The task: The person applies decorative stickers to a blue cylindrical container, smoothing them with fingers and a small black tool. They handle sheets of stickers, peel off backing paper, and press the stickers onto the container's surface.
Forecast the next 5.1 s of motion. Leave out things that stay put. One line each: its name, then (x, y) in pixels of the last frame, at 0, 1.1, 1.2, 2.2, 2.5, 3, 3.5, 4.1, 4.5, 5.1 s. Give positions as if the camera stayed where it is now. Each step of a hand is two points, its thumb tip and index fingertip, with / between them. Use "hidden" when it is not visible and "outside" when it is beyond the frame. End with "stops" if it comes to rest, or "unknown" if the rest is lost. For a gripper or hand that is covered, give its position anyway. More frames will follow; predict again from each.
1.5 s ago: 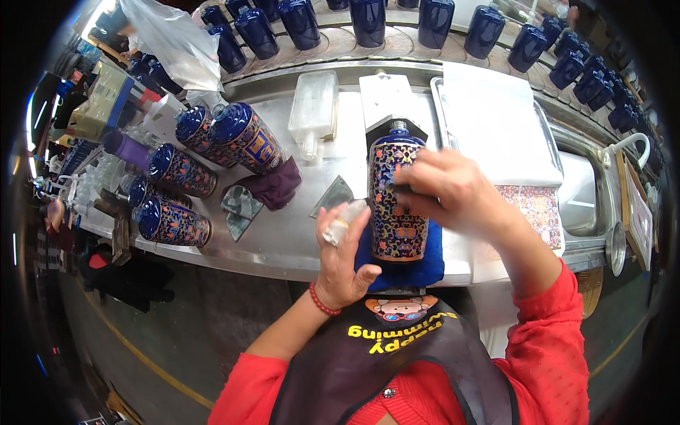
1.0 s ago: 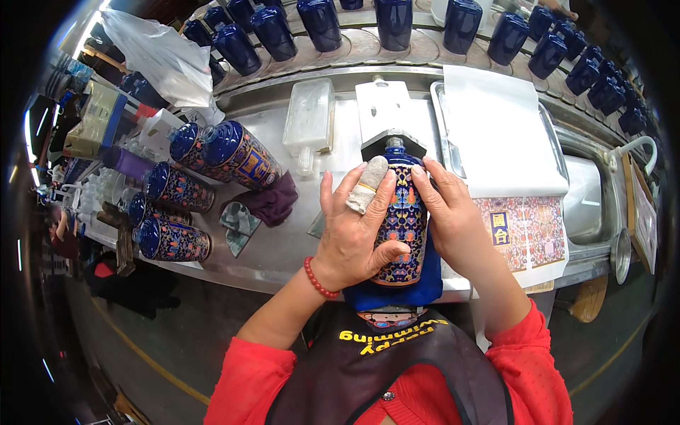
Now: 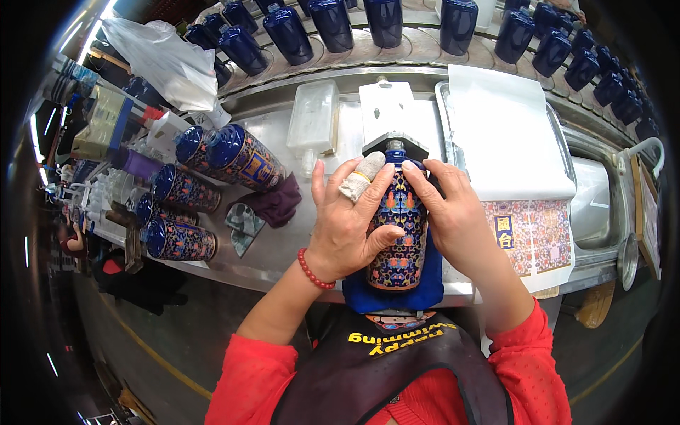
left hand: (408, 237)/(389, 168) (406, 167)/(387, 158) (406, 168)/(387, 158) (398, 156)/(388, 156) (387, 157)/(387, 156) (382, 185)/(387, 170) (393, 176)/(402, 165) (416, 295)/(430, 219) (425, 278)/(377, 181) (417, 302)/(399, 225)
right hand: (435, 206)/(410, 166) (448, 214)/(431, 173) (448, 214)/(431, 173) (446, 216)/(433, 175) (447, 214)/(433, 174) (446, 215)/(434, 175) (454, 213)/(442, 173) (477, 206)/(466, 162) (455, 207)/(446, 169) (425, 237)/(418, 195)

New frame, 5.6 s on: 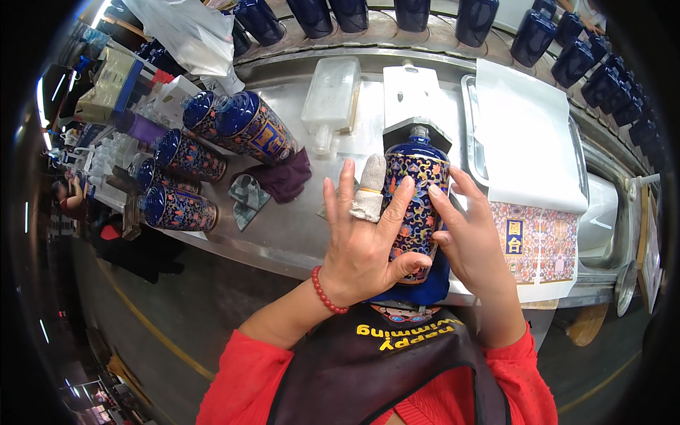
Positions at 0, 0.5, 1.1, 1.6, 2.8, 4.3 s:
left hand: (432, 265)/(408, 181) (436, 251)/(409, 169) (444, 238)/(409, 158) (438, 223)/(405, 152) (401, 176)/(404, 149) (403, 176)/(406, 152)
right hand: (431, 234)/(429, 191) (432, 231)/(437, 186) (440, 224)/(444, 176) (443, 223)/(447, 177) (447, 221)/(457, 173) (454, 216)/(463, 171)

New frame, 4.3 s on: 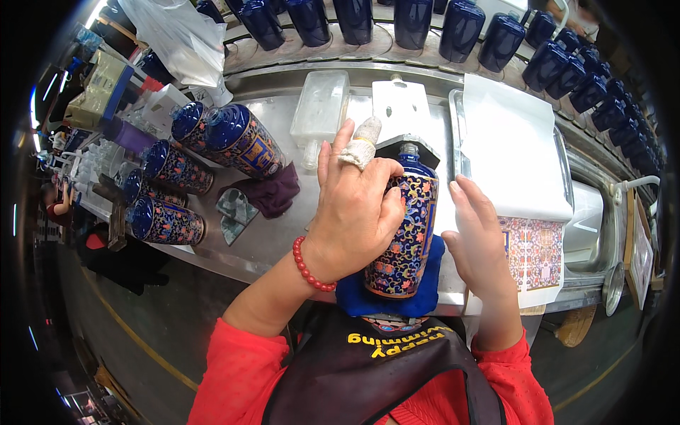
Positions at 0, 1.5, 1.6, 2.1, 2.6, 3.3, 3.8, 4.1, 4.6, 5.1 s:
small black squeegee: (463, 166) (482, 181) (476, 171) (448, 141) (432, 138) (432, 136) (460, 153) stops
left hand: (393, 193)/(396, 169) (389, 186)/(395, 167) (388, 185)/(395, 166) (384, 178)/(390, 166) (381, 178)/(381, 165) (380, 181)/(388, 166) stops
right hand: (442, 231)/(452, 187) (477, 177)/(485, 160) (472, 166)/(474, 149) (426, 135)/(428, 119) (409, 141)/(403, 124) (408, 138)/(402, 121) (438, 148)/(440, 135) (443, 147)/(444, 136) (441, 144)/(440, 131) (443, 143)/(444, 130)

